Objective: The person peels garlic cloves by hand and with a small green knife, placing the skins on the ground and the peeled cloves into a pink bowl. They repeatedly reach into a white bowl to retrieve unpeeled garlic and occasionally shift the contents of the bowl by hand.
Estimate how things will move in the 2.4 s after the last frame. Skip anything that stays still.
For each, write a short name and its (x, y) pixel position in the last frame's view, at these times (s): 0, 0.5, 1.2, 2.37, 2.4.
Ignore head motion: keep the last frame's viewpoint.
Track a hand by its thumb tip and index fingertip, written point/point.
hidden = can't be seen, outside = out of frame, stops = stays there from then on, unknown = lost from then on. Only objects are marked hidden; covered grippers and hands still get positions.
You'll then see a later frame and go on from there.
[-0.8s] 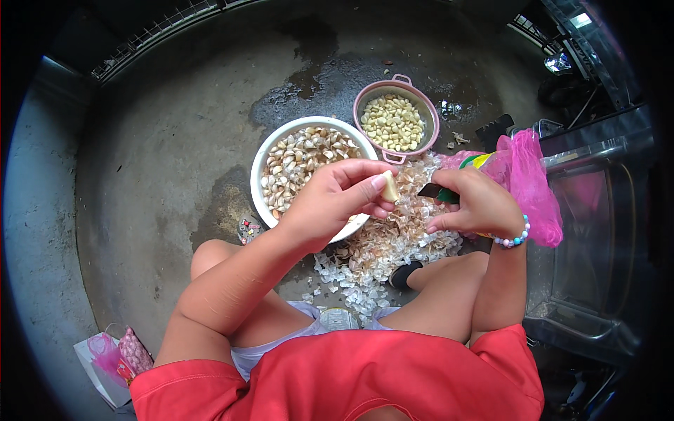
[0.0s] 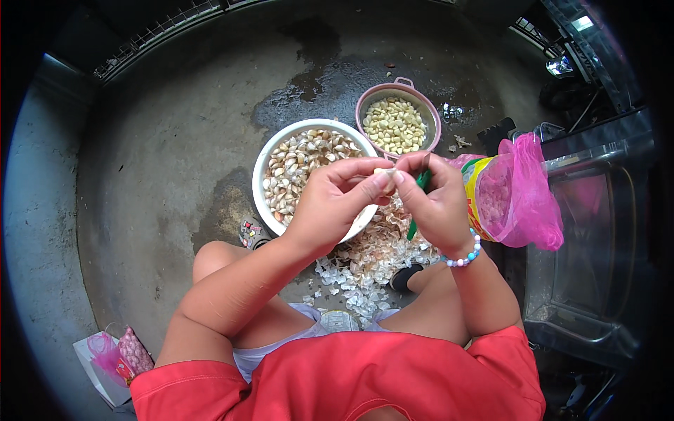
small green knife: (420, 189) (437, 190) (429, 175) (417, 182) (417, 186)
left hand: (382, 177)/(391, 165) (386, 132)/(387, 130) (335, 150)/(337, 150) (388, 189)/(392, 183) (387, 193)/(393, 186)
right hand: (397, 176)/(398, 177) (441, 199)/(440, 189) (435, 186)/(431, 175) (397, 206)/(404, 186) (396, 210)/(403, 190)

